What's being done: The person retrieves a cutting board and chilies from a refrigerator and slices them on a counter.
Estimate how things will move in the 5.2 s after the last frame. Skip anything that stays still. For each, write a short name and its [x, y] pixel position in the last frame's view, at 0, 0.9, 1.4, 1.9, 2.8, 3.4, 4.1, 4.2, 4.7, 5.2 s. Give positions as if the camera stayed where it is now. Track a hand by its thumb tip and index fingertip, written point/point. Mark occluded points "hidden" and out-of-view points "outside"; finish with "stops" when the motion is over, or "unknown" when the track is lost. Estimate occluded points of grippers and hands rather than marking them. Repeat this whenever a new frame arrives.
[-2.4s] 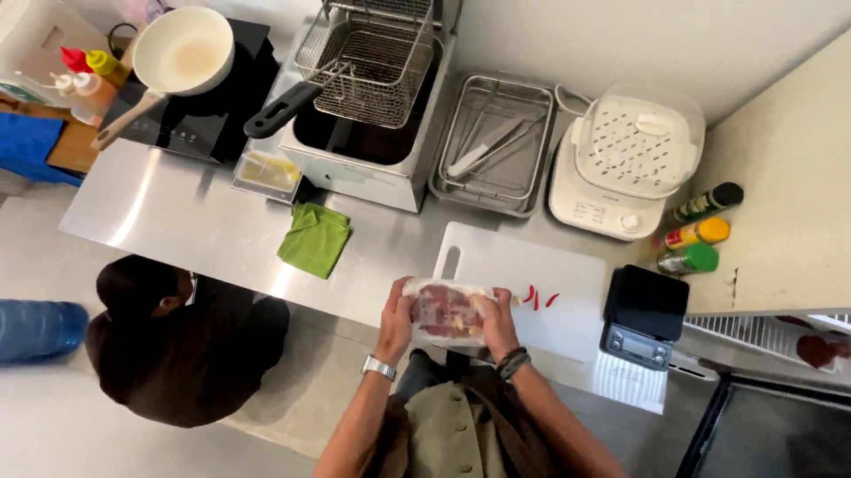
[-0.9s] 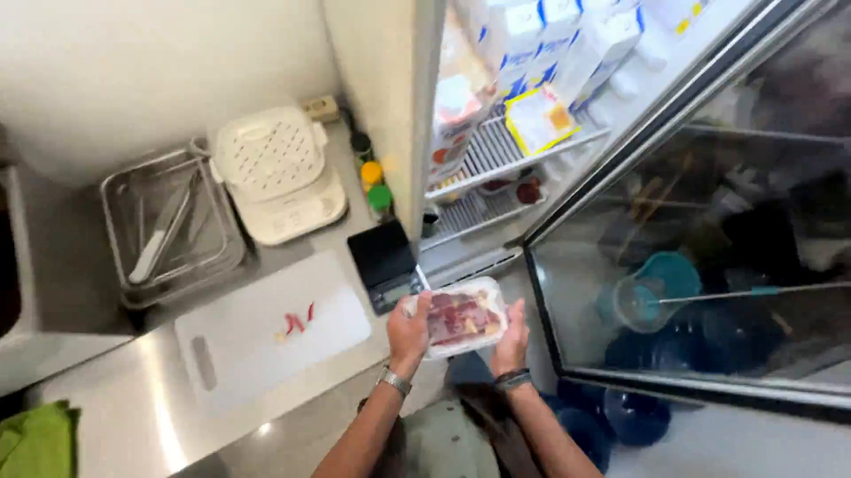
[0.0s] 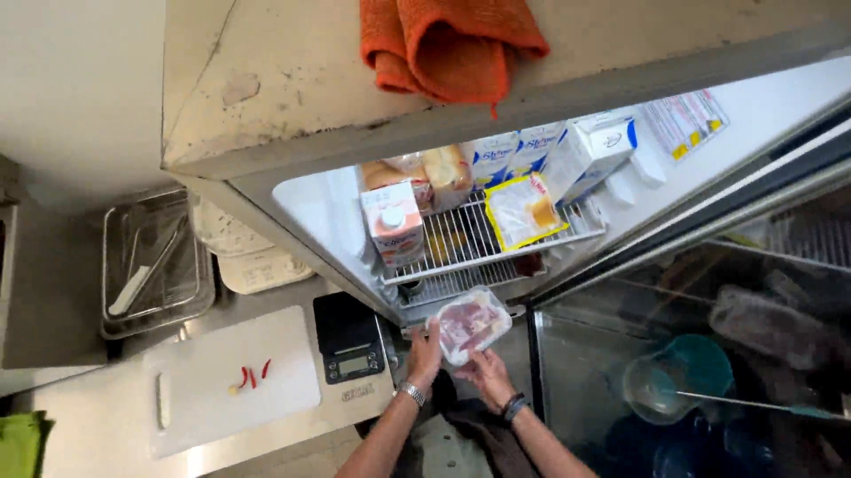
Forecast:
plastic container of raw meat: [469, 325] [452, 277] [452, 277] [452, 277] [452, 277] [452, 277] hidden hidden hidden hidden
glass refrigerator door: [698, 352] [698, 352] [698, 352] [698, 352] [623, 307] [567, 274] [543, 247] [536, 247] [520, 256] [524, 229]
left hand: [432, 320]/[421, 323] [360, 389]/[365, 384] [291, 421]/[300, 413] [201, 467]/outside [377, 427]/[385, 409] [283, 456]/outside outside outside outside [286, 421]/[282, 352]
right hand: [468, 348]/[466, 346] [455, 326]/[452, 333] unknown

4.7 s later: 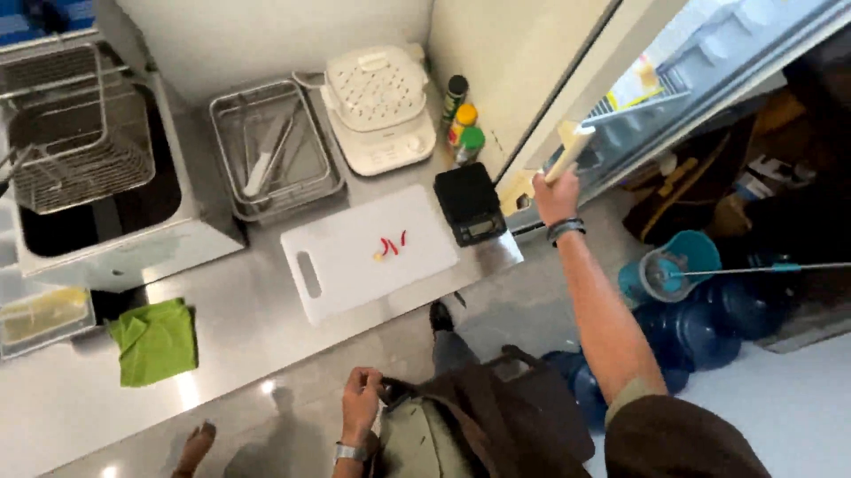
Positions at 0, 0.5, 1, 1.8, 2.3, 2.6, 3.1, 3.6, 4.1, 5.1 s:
glass refrigerator door: [652, 100] [681, 57] [698, 20] outside [697, 14] outside stops
left hand: [376, 374]/[381, 377] [551, 192]/[518, 154] [605, 129]/[550, 85] [616, 117]/[561, 76] [494, 79]/[487, 71] [475, 82]/[466, 65] [469, 93]/[462, 70] [478, 106]/[465, 69] [475, 111]/[469, 69] outside
right hand: [539, 173]/[554, 166] [770, 106]/[787, 93] [828, 38]/[810, 26] unknown

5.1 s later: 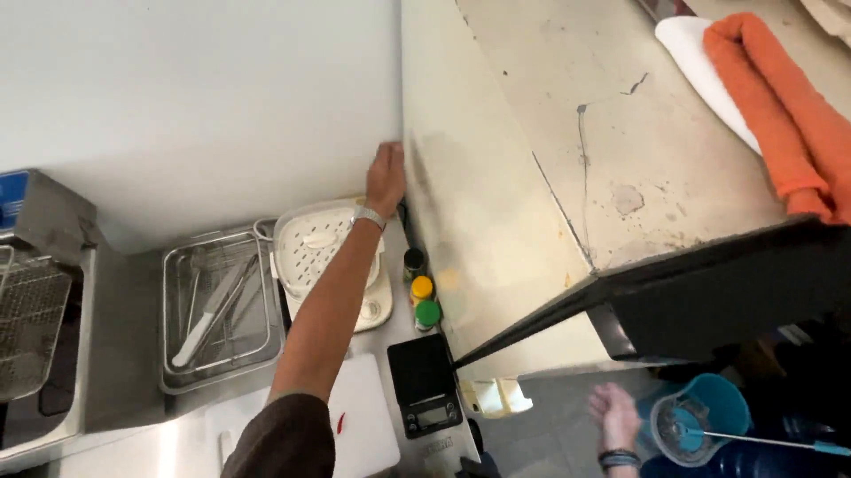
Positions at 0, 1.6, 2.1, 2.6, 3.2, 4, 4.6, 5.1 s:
white-handled knife: [205, 321] [205, 321] [205, 321] [205, 321] [205, 321] [205, 321] [193, 329] [243, 354]
left hand: [396, 149]/[402, 148] [404, 87]/[398, 75] [409, 156]/[405, 140] [368, 367]/[394, 376] [312, 460]/[305, 454] [261, 460]/[253, 438] outside outside/[250, 473]

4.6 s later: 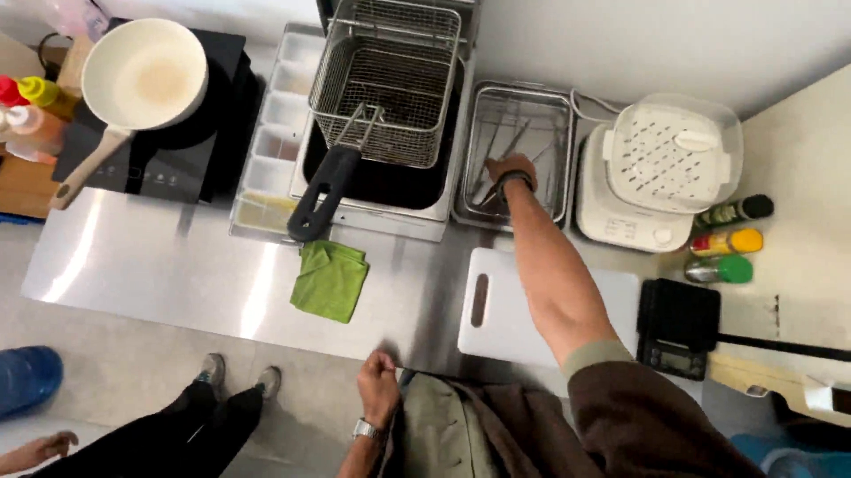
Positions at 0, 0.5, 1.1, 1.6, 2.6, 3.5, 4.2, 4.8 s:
white-handled knife: [492, 175] [584, 226] [601, 346] [575, 343] [563, 346] [561, 346] [564, 357] [566, 348]
garlic clove: [544, 314] [544, 314] [533, 316] [563, 352] [538, 328] stops
left hand: [384, 375]/[392, 370] [506, 331]/[509, 326] [547, 323]/[544, 317] [584, 361]/[577, 349] [542, 330]/[545, 325] stops
right hand: [489, 158]/[502, 175] [587, 247]/[584, 246] [602, 382]/[596, 393] [589, 371]/[576, 385] [566, 367]/[563, 377] [562, 369]/[562, 380] [565, 380]/[565, 391] [574, 377]/[567, 386]

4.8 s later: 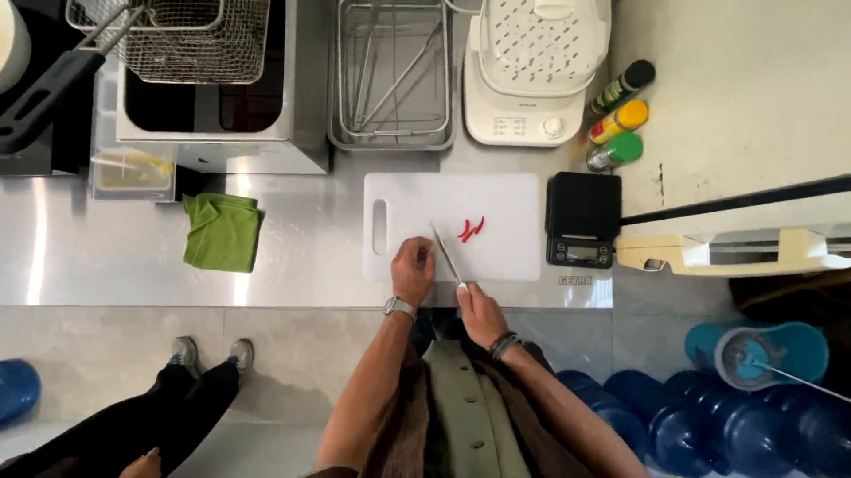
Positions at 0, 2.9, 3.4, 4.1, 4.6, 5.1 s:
white-handled knife: [449, 260] hidden [485, 268] [498, 234] [485, 259] [447, 261]
garlic clove: [429, 247] hidden [415, 277] [426, 263] [426, 250] [432, 248]
left hand: [430, 252]/[429, 247] [201, 412]/[220, 429] [338, 406]/[336, 421] [426, 271]/[421, 259] [425, 254]/[425, 244] [429, 253]/[430, 247]
right hand: [463, 287]/[464, 299] [280, 352]/[279, 353] [341, 420]/[342, 412] [502, 267]/[517, 259] [487, 283]/[493, 271] [454, 290]/[459, 285]

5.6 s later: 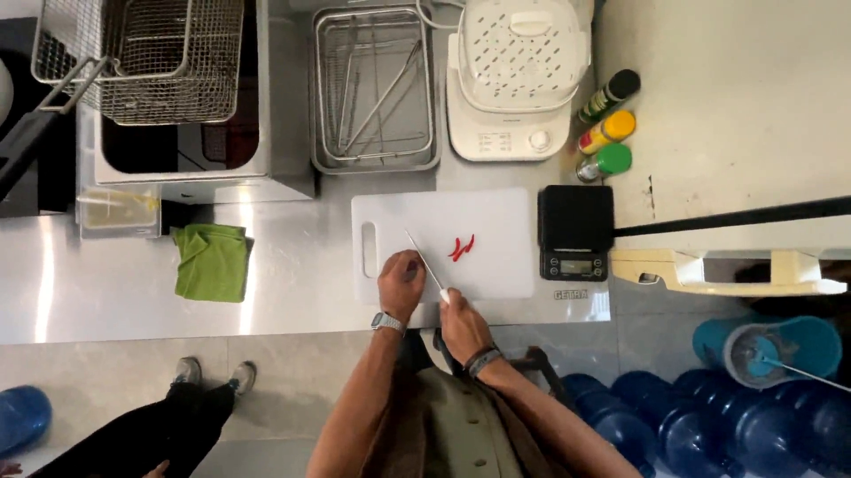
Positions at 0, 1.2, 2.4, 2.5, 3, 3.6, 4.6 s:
right hand: [443, 305]/[449, 296] [452, 316]/[459, 308] [449, 313]/[457, 309] [449, 314]/[458, 310] [450, 311]/[457, 310] [450, 305]/[457, 304] [450, 315]/[460, 311]

